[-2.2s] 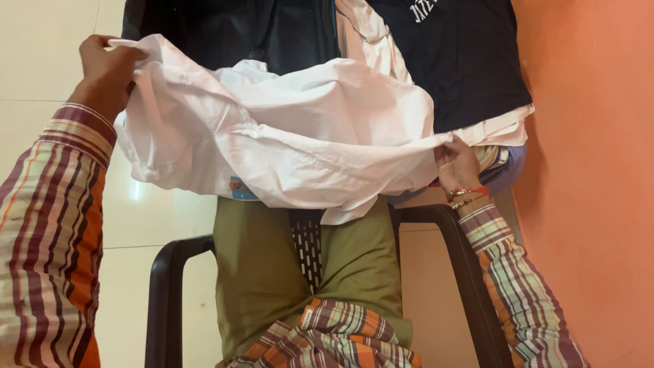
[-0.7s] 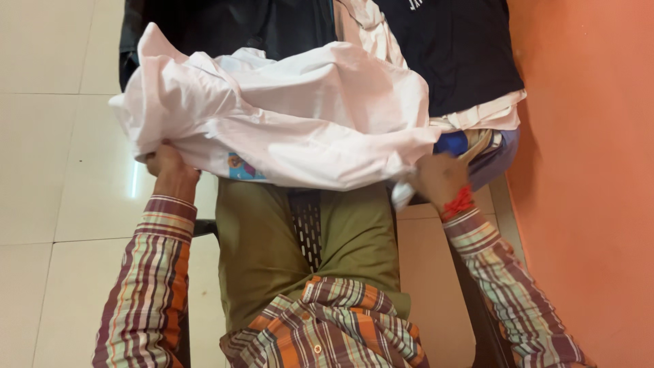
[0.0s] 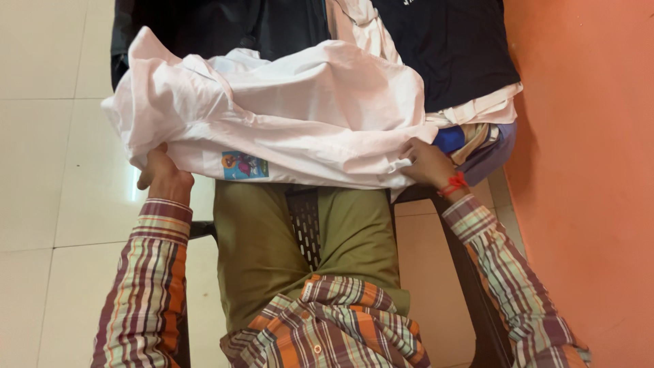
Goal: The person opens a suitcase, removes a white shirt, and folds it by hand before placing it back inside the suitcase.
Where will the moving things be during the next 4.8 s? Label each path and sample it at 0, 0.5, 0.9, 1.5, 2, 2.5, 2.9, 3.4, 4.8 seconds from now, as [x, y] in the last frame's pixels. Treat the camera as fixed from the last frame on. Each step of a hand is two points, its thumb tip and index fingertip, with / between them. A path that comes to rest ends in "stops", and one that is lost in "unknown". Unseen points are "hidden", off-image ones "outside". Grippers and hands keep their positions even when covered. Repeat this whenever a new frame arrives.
white shirt with a blue tag: [274, 114] [273, 114] [271, 116] [270, 114] [264, 116] [262, 117] [259, 141] [253, 151] [274, 142]
left hand: [149, 131]/[140, 149] [154, 130]/[146, 146] [156, 131]/[148, 145] [157, 132]/[145, 145] [151, 142]/[135, 155] [130, 150]/[121, 156] [128, 195]/[89, 198] [121, 234]/[101, 220] [193, 9]/[189, 8]
right hand: [403, 169]/[409, 150] [407, 156]/[417, 143] [405, 137]/[416, 126] [423, 124]/[432, 122] [378, 156]/[393, 134] [372, 180]/[367, 154] [385, 184]/[374, 178] [386, 215]/[375, 198] [390, 115]/[396, 102]

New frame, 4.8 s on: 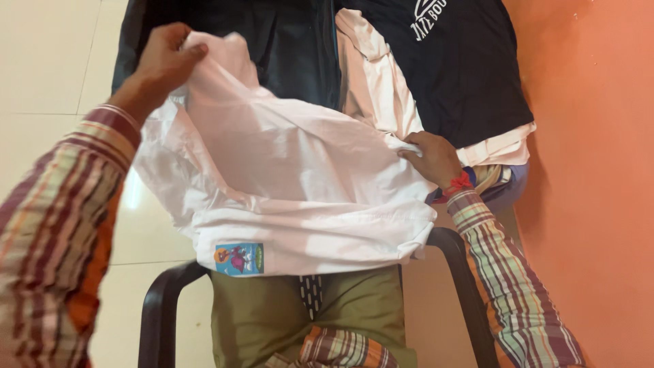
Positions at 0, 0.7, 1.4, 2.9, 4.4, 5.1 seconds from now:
white shirt with a blue tag: [281, 179] [282, 225] [287, 225] [331, 206] [252, 198] [264, 205]
left hand: [205, 48]/[201, 46] [159, 219]/[166, 209] [188, 202]/[197, 201] [205, 173]/[196, 180] [262, 209]/[257, 197] [294, 228]/[273, 214]
right hand: [399, 154]/[406, 141] [400, 237]/[400, 228] [393, 221]/[393, 188] [501, 191]/[477, 181] [341, 189]/[340, 176] [340, 191]/[332, 187]

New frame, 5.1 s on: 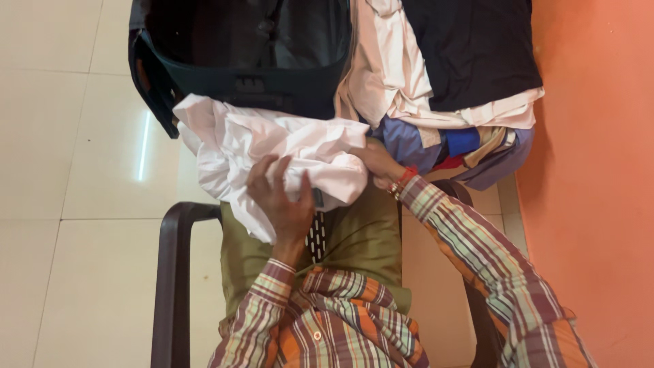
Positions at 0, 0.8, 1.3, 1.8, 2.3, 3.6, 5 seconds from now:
white shirt with a blue tag: [276, 155] [365, 192] [323, 185] [324, 182] [324, 184] [326, 180] [334, 177]
left hand: [306, 172]/[286, 157] [371, 219]/[375, 194] [322, 205]/[336, 190] [310, 199]/[310, 195] [310, 226]/[309, 209] [281, 191]/[315, 181] [344, 218]/[314, 174]
right hand: [348, 149]/[341, 147] [420, 204]/[406, 186] [356, 212]/[337, 177] [365, 218]/[335, 178] [364, 217]/[336, 177] [364, 220]/[338, 177] [361, 181]/[357, 166]

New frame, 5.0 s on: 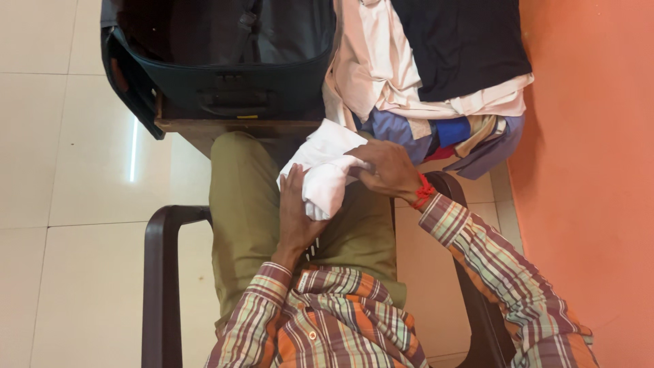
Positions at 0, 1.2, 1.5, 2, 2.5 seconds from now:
white shirt with a blue tag: [323, 169] [231, 32] [221, 73] [215, 54] [207, 62]
left hand: [336, 210]/[302, 167] [193, 15]/[199, 22] [186, 61]/[185, 56] [279, 72]/[271, 34] [268, 97]/[259, 62]
right hand: [351, 172]/[346, 157] [367, 160]/[374, 123] [365, 170]/[373, 132] [361, 176]/[368, 137] [358, 183]/[363, 142]

